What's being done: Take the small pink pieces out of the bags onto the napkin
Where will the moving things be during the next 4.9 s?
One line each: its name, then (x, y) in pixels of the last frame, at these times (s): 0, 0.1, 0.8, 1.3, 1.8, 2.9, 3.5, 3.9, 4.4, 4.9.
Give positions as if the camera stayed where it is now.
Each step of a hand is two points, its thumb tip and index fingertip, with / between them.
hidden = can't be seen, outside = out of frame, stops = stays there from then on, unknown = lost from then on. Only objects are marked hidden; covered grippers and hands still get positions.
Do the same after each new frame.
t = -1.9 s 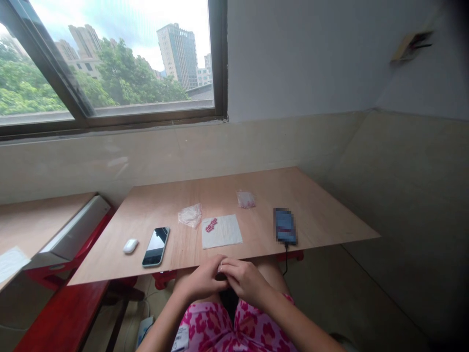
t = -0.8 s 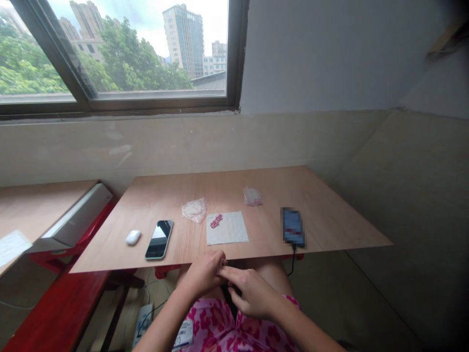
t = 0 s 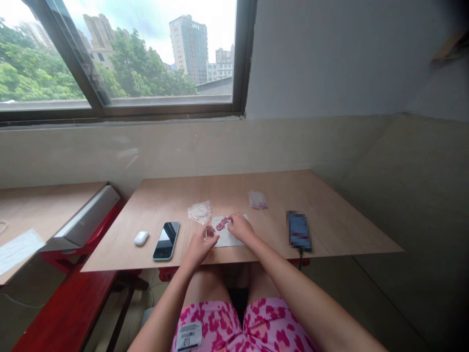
left hand: (218, 236)/(216, 234) (217, 235)/(214, 234) (216, 232)/(216, 231) (214, 231)/(212, 229) (214, 234)/(212, 231) (213, 232)/(211, 228) (214, 234)/(212, 229) (213, 234)/(212, 230) (215, 232)/(213, 230) (208, 224)/(209, 222)
right hand: (230, 225)/(228, 221) (229, 224)/(227, 221) (223, 219)/(221, 222) (226, 227)/(225, 226) (222, 216)/(221, 220) (222, 224)/(220, 226) (225, 217)/(223, 220) (219, 230)/(220, 230) (216, 219)/(214, 220) (227, 237)/(220, 234)

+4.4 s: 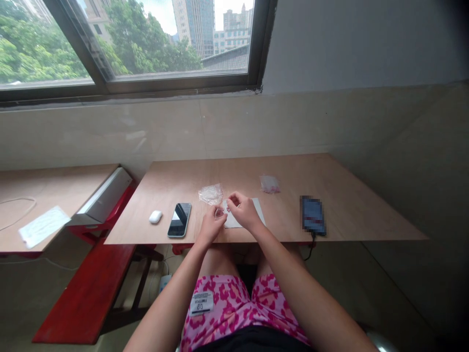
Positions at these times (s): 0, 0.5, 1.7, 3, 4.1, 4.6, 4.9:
small clear zip bag: (219, 214) (223, 219) (222, 225) (220, 218) (215, 221) stops
left hand: (227, 214)/(225, 211) (221, 206)/(221, 203) (221, 207)/(221, 204) (227, 213)/(225, 213) (220, 206)/(217, 206) (222, 208)/(219, 207) (228, 213)/(224, 213)
right hand: (228, 201)/(227, 202) (239, 219)/(232, 216) (224, 226)/(223, 231) (226, 195)/(224, 197) (234, 209)/(233, 208) (230, 209)/(230, 211) (230, 194)/(227, 197)

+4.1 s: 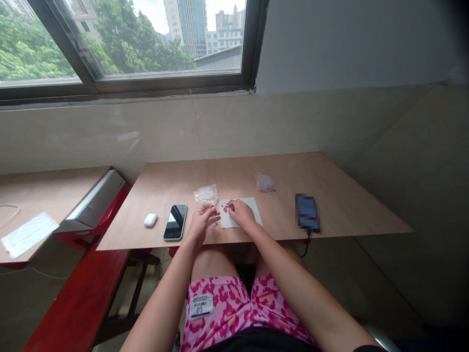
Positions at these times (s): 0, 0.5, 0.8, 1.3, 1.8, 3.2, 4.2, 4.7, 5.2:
small clear zip bag: (212, 223) (212, 224) (215, 224) (221, 223) (221, 229) (251, 241) (252, 242) (252, 248) (251, 247)
left hand: (216, 208)/(213, 208) (219, 209)/(215, 209) (224, 215)/(220, 214) (221, 210)/(220, 209) (221, 211)/(220, 210) (257, 237)/(250, 233) (251, 240)/(252, 242) (251, 245)/(255, 245) (250, 244)/(252, 247)
right hand: (230, 210)/(229, 209) (227, 211)/(227, 212) (226, 195)/(223, 198) (232, 222)/(225, 221) (228, 231)/(225, 234) (260, 235)/(259, 237) (257, 241)/(255, 242) (257, 246)/(256, 249) (256, 245)/(256, 247)

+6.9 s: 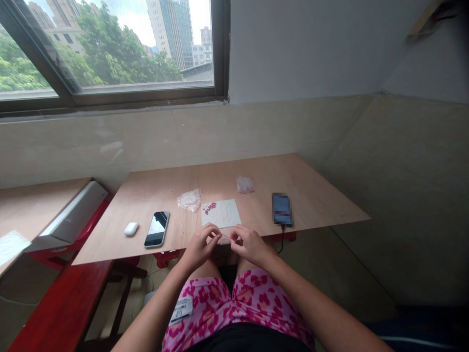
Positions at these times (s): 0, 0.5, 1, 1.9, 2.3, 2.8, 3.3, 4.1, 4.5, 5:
small clear zip bag: (225, 239) (224, 235) (221, 240) (243, 183) stops
small clear zip bag: hidden hidden hidden (193, 201) (195, 203) (207, 205) (226, 244) (223, 242) (218, 241) (221, 248)
left hand: (220, 234)/(221, 237) (217, 230)/(217, 233) (214, 224)/(211, 227) (190, 212)/(196, 201) (194, 210)/(200, 201) (204, 206)/(204, 208) (227, 233)/(227, 238) (232, 260)/(228, 231) (227, 244)/(224, 240) (227, 258)/(230, 245)
right hand: (234, 241)/(233, 242) (233, 239)/(234, 242) (223, 241)/(223, 242) (248, 223)/(245, 223) (239, 235)/(235, 233) (239, 234)/(234, 232) (233, 234)/(235, 231) (224, 244)/(224, 250) (222, 255)/(221, 256) (229, 248)/(219, 249)

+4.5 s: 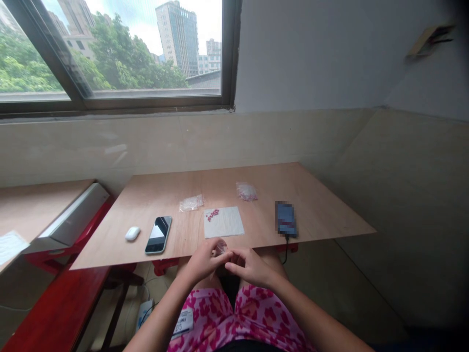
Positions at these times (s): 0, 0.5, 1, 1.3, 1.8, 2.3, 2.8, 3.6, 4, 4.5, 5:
small clear zip bag: (222, 251) (224, 259) (215, 244) (205, 241) (201, 233) (200, 232) (196, 229) (194, 229) stops
left hand: (231, 255)/(227, 251) (231, 269)/(234, 256) (225, 243)/(224, 242) (217, 235)/(215, 233) (211, 228)/(208, 226) (211, 229)/(208, 226) (207, 226)/(205, 224) (205, 227)/(202, 225) (203, 225)/(201, 223) (201, 224)/(200, 221) (199, 222)/(198, 219)
right hand: (226, 267)/(225, 267) (233, 259)/(222, 260) (238, 237)/(233, 234) (225, 214)/(221, 212) (220, 212)/(218, 212) (204, 219)/(204, 223) (220, 215)/(219, 214) (216, 208)/(216, 212) (210, 214)/(210, 217) (207, 212)/(207, 217) (209, 216)/(208, 219)

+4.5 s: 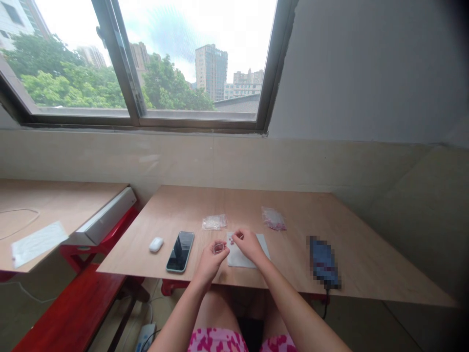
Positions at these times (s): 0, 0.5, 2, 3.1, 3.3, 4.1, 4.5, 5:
right hand: (233, 235)/(233, 240) (236, 240)/(234, 243) (230, 243)/(229, 244) (239, 235)/(238, 236) (229, 242)/(228, 243) (233, 238)/(232, 239) (227, 235)/(225, 237) (238, 244)/(239, 243)

